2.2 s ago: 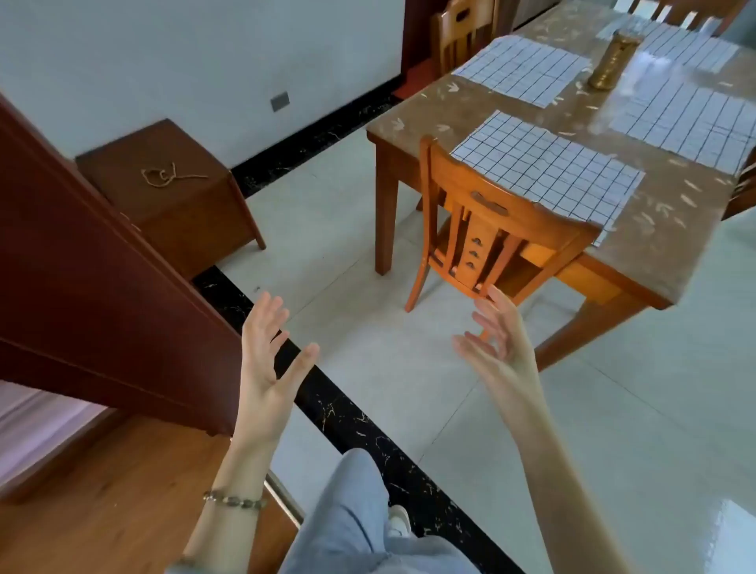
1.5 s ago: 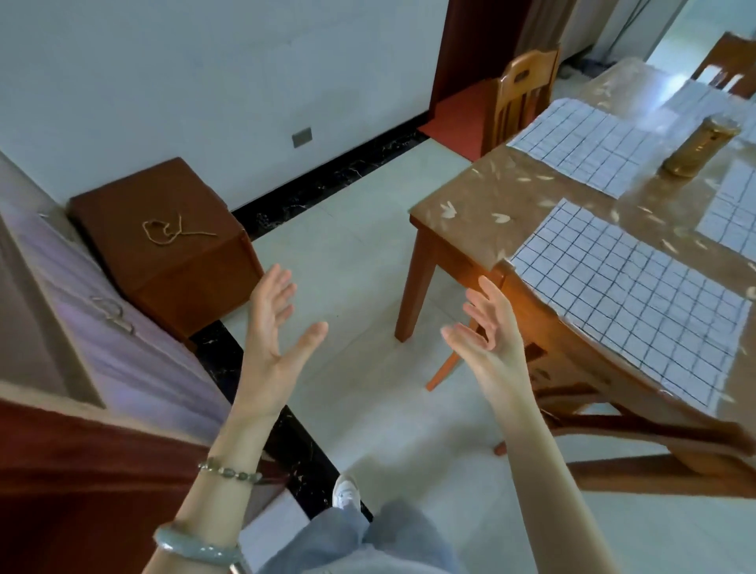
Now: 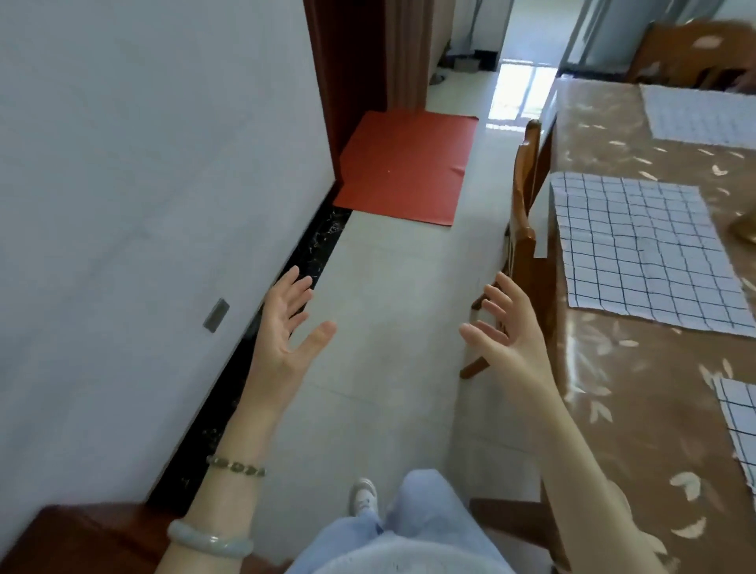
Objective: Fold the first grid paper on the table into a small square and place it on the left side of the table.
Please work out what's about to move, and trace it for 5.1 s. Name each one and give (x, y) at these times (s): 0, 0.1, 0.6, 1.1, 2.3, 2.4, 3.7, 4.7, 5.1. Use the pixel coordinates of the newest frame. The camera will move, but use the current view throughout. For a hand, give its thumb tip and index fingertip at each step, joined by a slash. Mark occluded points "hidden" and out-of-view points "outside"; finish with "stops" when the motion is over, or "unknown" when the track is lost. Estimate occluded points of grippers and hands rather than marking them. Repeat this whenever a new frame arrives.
white grid-patterned paper placemat: (641, 246) (641, 246) (641, 246) (641, 246) (641, 246) (641, 246) (634, 246) (644, 233) (642, 229)
left hand: (336, 321)/(303, 265) (342, 286)/(317, 237) (434, 145)/(425, 122) (528, 97)/(530, 75) (634, 102)/(659, 99) (640, 119)/(664, 110) (703, 174)/(699, 174) (605, 163)/(611, 160) (647, 179)/(664, 181)
right hand: (458, 324)/(494, 270) (462, 300)/(502, 251) (514, 182)/(558, 155) (579, 148)/(628, 135) (656, 172)/(711, 180) (671, 184)/(723, 196) outside (670, 315)/(675, 301) (701, 268)/(713, 271)

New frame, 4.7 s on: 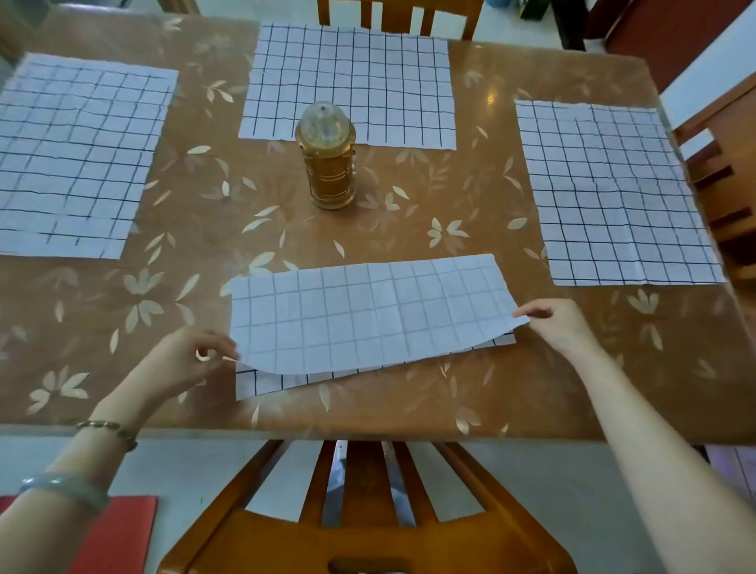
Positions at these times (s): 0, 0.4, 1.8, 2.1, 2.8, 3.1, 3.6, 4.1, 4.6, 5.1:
white grid-patterned paper placemat: (373, 317) (369, 320) (371, 322) (371, 322) (362, 322) (341, 320) (340, 321) (339, 319) (367, 314) (379, 314)
left hand: (225, 362)/(239, 362) (283, 307)/(280, 283) (331, 321)/(312, 288) (277, 323)/(239, 301) (262, 315)/(252, 319) (240, 294)/(231, 306) (217, 315)/(214, 317) (219, 294)/(219, 285) (338, 265)/(349, 251) (362, 273)/(366, 263)
right hand: (527, 322)/(512, 315) (466, 282)/(456, 267) (381, 302)/(377, 275) (444, 284)/(447, 260) (449, 290)/(456, 266) (407, 314)/(416, 286) (343, 318)/(355, 282) (351, 360)/(351, 279) (351, 356)/(351, 291) (361, 336)/(356, 299)

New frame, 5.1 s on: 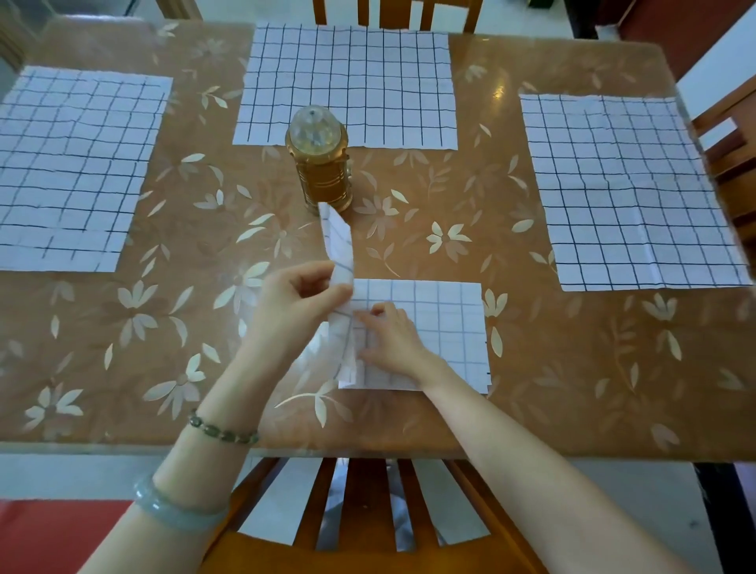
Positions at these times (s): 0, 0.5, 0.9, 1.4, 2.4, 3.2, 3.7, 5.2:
white grid-patterned paper placemat: (373, 327) (405, 329) (410, 337) (409, 335) (419, 337) stops
left hand: (350, 289)/(355, 278) (460, 326)/(462, 324) (337, 271)/(350, 259) (328, 273)/(346, 276) (383, 330)/(360, 296) (385, 335)/(362, 291) (413, 326)/(380, 290) (375, 343)/(342, 334)
right hand: (357, 348)/(353, 309) (460, 283)/(451, 295) (460, 311)/(465, 326) (458, 310)/(465, 322) (477, 305)/(482, 305) (444, 303)/(455, 278) (453, 308)/(464, 281) (418, 334)/(413, 331)

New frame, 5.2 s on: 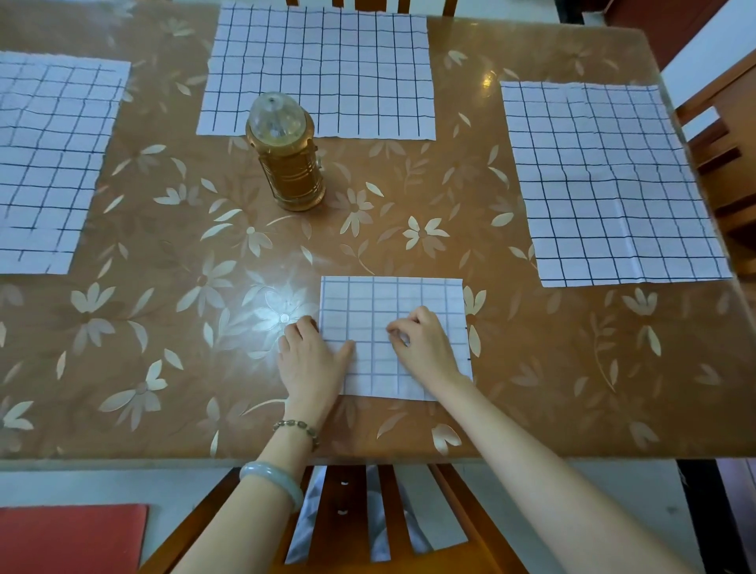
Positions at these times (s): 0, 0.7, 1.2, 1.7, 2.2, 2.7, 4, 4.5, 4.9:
white grid-patterned paper placemat: (391, 336) (394, 336) (416, 336) (431, 334) stops
left hand: (348, 345)/(314, 335) (344, 341)/(340, 332) (400, 344)/(406, 320) (434, 345)/(422, 298) (460, 343)/(436, 309) (425, 346)/(407, 309) (414, 399)/(405, 344) (424, 323)/(403, 282) (422, 384)/(404, 346)
right hand: (394, 334)/(389, 330) (389, 366)/(392, 299) (395, 354)/(391, 287) (434, 319)/(434, 298) (457, 325)/(463, 330) (455, 320)/(471, 312) (446, 316)/(459, 289) stops

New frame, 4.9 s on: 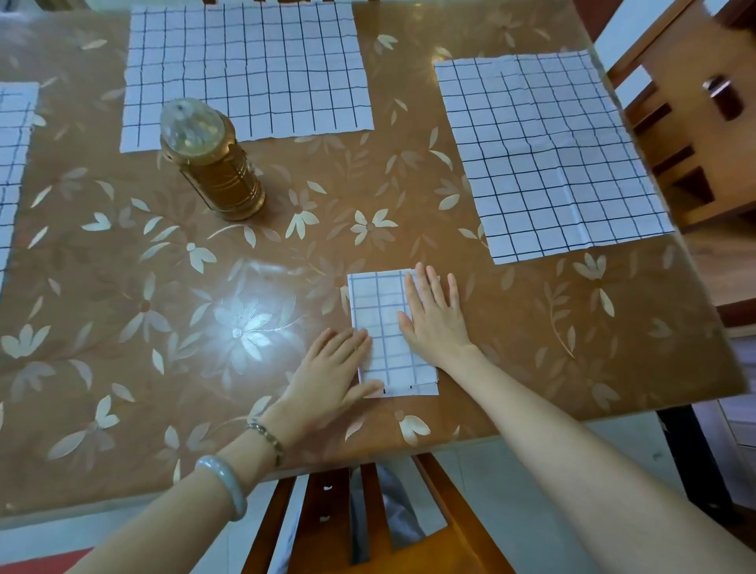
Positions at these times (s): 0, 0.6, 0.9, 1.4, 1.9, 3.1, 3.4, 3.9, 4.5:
white grid-patterned paper placemat: (390, 333) (391, 332) (390, 333) (393, 334) (280, 352) outside outside outside outside
left hand: (382, 379)/(365, 343) (380, 276)/(350, 277) (381, 287)/(354, 286) (384, 289)/(384, 288) (212, 338)/(213, 335) outside outside outside outside
right hand: (401, 309)/(413, 276) (408, 352)/(420, 328) (408, 351)/(420, 327) (392, 351)/(437, 285) (326, 366)/(327, 346) outside outside outside outside

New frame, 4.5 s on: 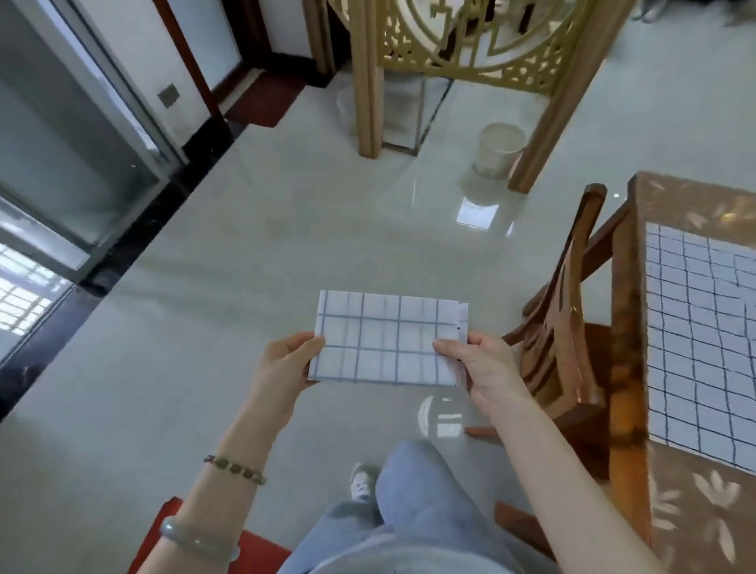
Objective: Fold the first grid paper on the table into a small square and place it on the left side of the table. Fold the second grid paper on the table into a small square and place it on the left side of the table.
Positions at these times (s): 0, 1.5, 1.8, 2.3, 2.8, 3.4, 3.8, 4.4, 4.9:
white grid-patterned paper placemat: (390, 338) (563, 83) (625, 102) outside outside outside stops
left hand: (323, 342)/(334, 345) (544, 58)/(546, 62) (610, 78)/(612, 79) (747, 107)/(749, 109) outside outside outside outside (731, 139)/outside
right hand: (430, 350)/(433, 341) (573, 98)/(579, 104) (629, 118)/(634, 123) outside outside outside outside outside (709, 162)/outside

